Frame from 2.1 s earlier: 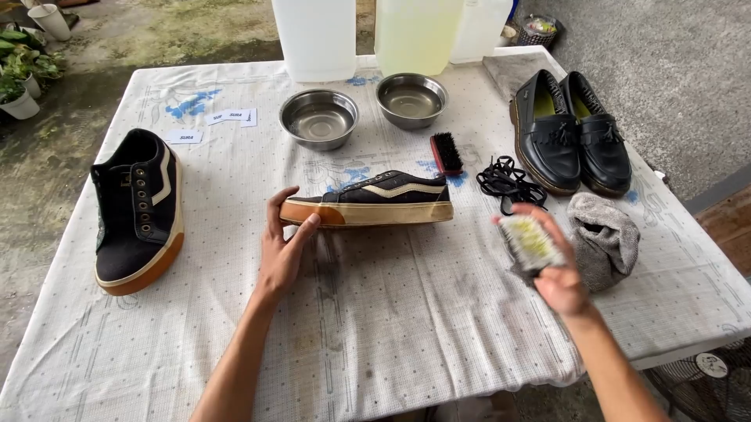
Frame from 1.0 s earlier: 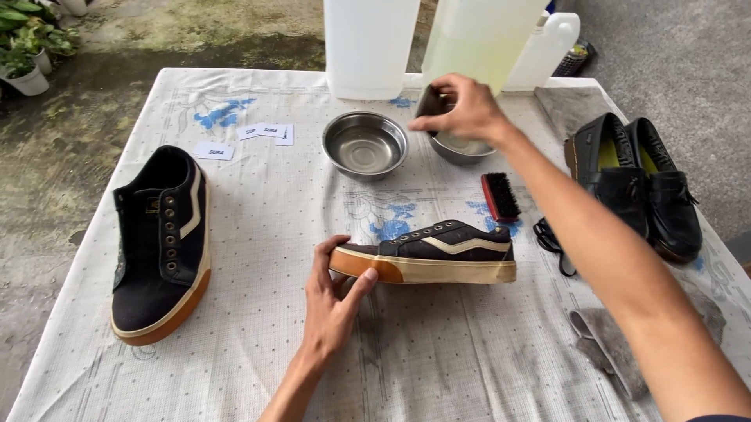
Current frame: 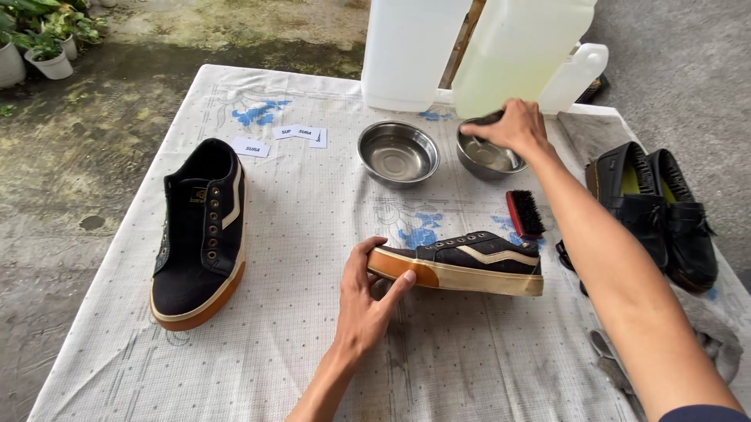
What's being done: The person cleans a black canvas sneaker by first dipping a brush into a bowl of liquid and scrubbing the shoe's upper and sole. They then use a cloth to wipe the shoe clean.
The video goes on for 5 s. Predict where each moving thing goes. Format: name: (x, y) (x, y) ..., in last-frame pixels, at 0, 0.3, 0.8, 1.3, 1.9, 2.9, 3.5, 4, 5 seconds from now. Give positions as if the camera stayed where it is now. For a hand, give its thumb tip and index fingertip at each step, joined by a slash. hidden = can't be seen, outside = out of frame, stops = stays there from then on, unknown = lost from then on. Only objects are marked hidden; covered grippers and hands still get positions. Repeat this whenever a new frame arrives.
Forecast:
scrub brush with white and yellow bristles: (483, 125) (495, 142) (486, 142) (509, 106) (512, 118) (505, 140) (528, 117) (509, 121) (501, 135)
left hand: (408, 275)/(388, 243) (408, 274)/(387, 244) (408, 273)/(387, 243) (407, 272)/(386, 243) (406, 273)/(385, 243) (415, 277)/(408, 249) stops
right hand: (461, 131)/(503, 123) (471, 145)/(514, 141) (465, 146)/(506, 145) (482, 104)/(511, 114) (488, 114)/(513, 124) (481, 145)/(502, 125) (508, 108)/(521, 115) (485, 119)/(510, 105) (478, 139)/(493, 137)

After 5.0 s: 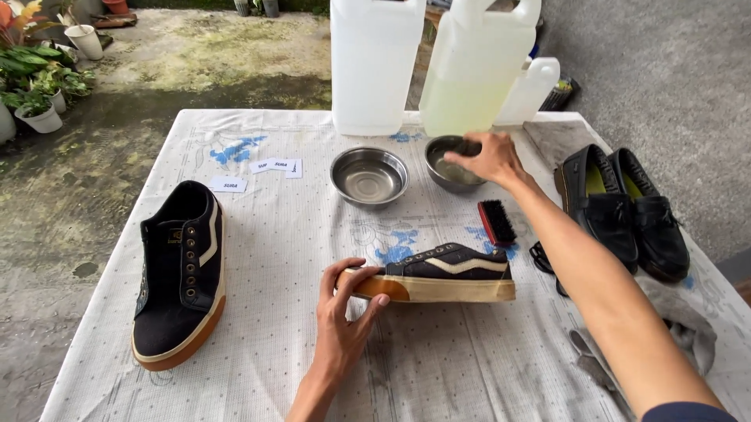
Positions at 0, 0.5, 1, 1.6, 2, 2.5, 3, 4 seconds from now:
black canvas sneaker with white stripe: (434, 277) (435, 278) (438, 274) (437, 281) (445, 287) (461, 293) stops
scrub brush with white and yellow bristles: (466, 150) (467, 154) (517, 170) (546, 258) (511, 280) (482, 307) (467, 311) (525, 259)
left hand: (385, 295)/(377, 269) (385, 295)/(379, 271) (385, 293)/(375, 269) (396, 301)/(381, 281) (419, 327)/(407, 302) (433, 337)/(418, 310) (422, 334)/(417, 306) (425, 332)/(421, 307)
right hand: (444, 156)/(459, 152) (445, 161)/(465, 144) (553, 144)/(502, 160) (582, 255)/(537, 239) (485, 301)/(509, 257) (477, 340)/(487, 271) (456, 348)/(467, 283) (508, 277)/(524, 240)

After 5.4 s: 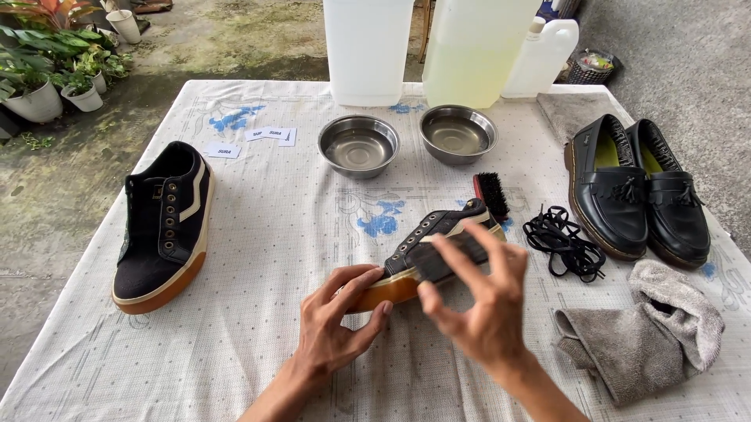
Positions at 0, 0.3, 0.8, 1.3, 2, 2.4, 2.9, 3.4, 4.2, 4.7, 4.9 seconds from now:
scrub brush with white and yellow bristles: (448, 256) (424, 268) (449, 253) (480, 234) (434, 256) (466, 240) (482, 234) (469, 243) (485, 229) (501, 219) (452, 249)
left hand: (387, 301)/(382, 272) (386, 298)/(381, 268) (377, 289)/(377, 261) (369, 280)/(371, 258) (367, 279)/(367, 256) (364, 275)/(364, 253) (363, 276)/(364, 254) (364, 278)/(364, 255) (371, 283)/(373, 257) (365, 279)/(367, 255) (365, 278)/(367, 254)
right hand: (419, 289)/(437, 237) (406, 301)/(421, 244) (424, 280)/(445, 230) (450, 255)/(482, 214) (410, 288)/(435, 232) (435, 263)/(466, 217) (452, 254)/(482, 213) (440, 263)/(467, 220) (459, 251)/(486, 211) (474, 240)/(504, 202) (429, 275)/(449, 225)

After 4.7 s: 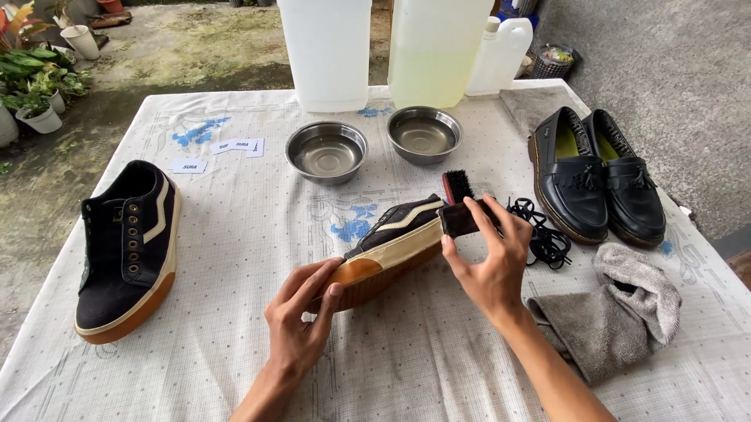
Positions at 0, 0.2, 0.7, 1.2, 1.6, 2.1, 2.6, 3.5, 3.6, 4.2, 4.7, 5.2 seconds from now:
scrub brush with white and yellow bristles: (467, 217) (420, 250) (472, 218) (478, 217) (398, 264) (408, 258) (460, 228) (410, 257) (388, 275) (393, 272) (419, 257) (433, 251)
left hand: (337, 286)/(338, 262) (336, 285)/(338, 262) (336, 285)/(337, 261) (335, 289)/(338, 263) (334, 292)/(336, 263) (341, 297)/(341, 267) (339, 294)/(341, 266) (340, 296)/(341, 268) (339, 295)/(340, 268) (341, 297)/(342, 269) (353, 300)/(341, 269) (361, 308)/(339, 276)
right hand: (443, 239)/(469, 199) (400, 277)/(416, 226) (451, 236)/(472, 200) (456, 233)/(476, 201) (382, 296)/(393, 241) (392, 287)/(404, 233) (437, 247)/(461, 210) (391, 289)/(405, 233) (373, 306)/(387, 249) (375, 305)/(392, 243) (397, 282)/(418, 234) (416, 274)/(428, 236)

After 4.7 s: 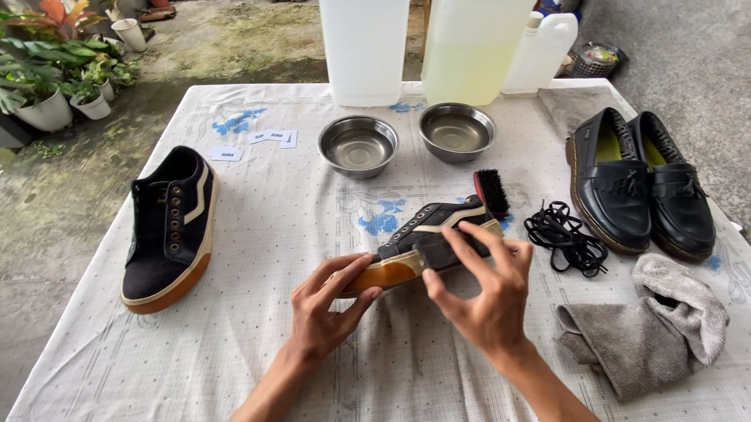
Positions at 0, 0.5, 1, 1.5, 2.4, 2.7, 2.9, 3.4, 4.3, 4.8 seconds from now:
scrub brush with white and yellow bristles: (448, 250) (464, 245) (443, 250) (428, 256) (467, 237) (431, 257) (468, 239) (436, 251) (507, 219) (493, 224)
left hand: (380, 288)/(370, 257) (387, 297)/(368, 264) (376, 289)/(364, 259) (366, 280)/(363, 254) (363, 274)/(359, 249) (362, 275)/(360, 251) (358, 268)/(355, 247) stops
right hand: (425, 274)/(448, 227) (444, 267)/(458, 230) (418, 276)/(440, 229) (408, 284)/(427, 235) (437, 258)/(469, 216) (405, 284)/(430, 232) (437, 260)/(467, 216) (412, 280)/(434, 228) (485, 233)/(511, 206) (469, 244)/(494, 206)

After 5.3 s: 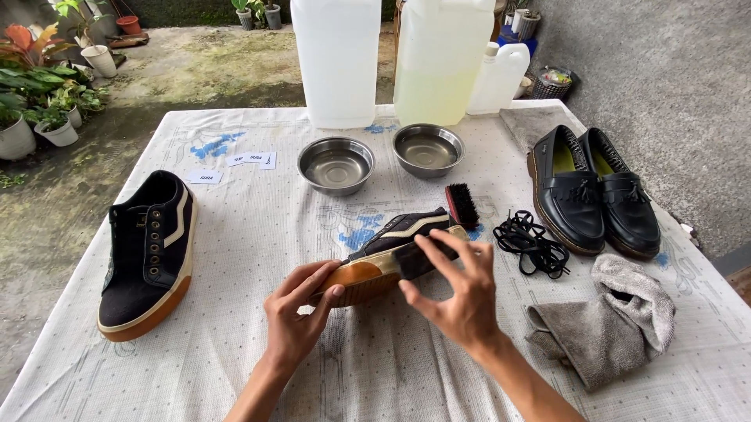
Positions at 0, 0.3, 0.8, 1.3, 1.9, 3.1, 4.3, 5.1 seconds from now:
scrub brush with white and yellow bristles: (422, 258) (465, 238) (406, 266) (474, 235) (473, 236) (433, 251) (400, 267) (466, 230)
left hand: (340, 286)/(337, 264) (338, 288)/(336, 265) (343, 293)/(341, 269) (347, 296)/(343, 270) (344, 296)/(339, 270) (335, 279)/(332, 259) (340, 283)/(337, 260) (330, 275)/(332, 254)
right hand: (399, 284)/(419, 237) (438, 253)/(466, 222) (387, 294)/(403, 243) (453, 250)/(473, 221) (447, 252)/(474, 221) (409, 277)/(430, 232) (382, 300)/(400, 244) (460, 246)/(469, 215)

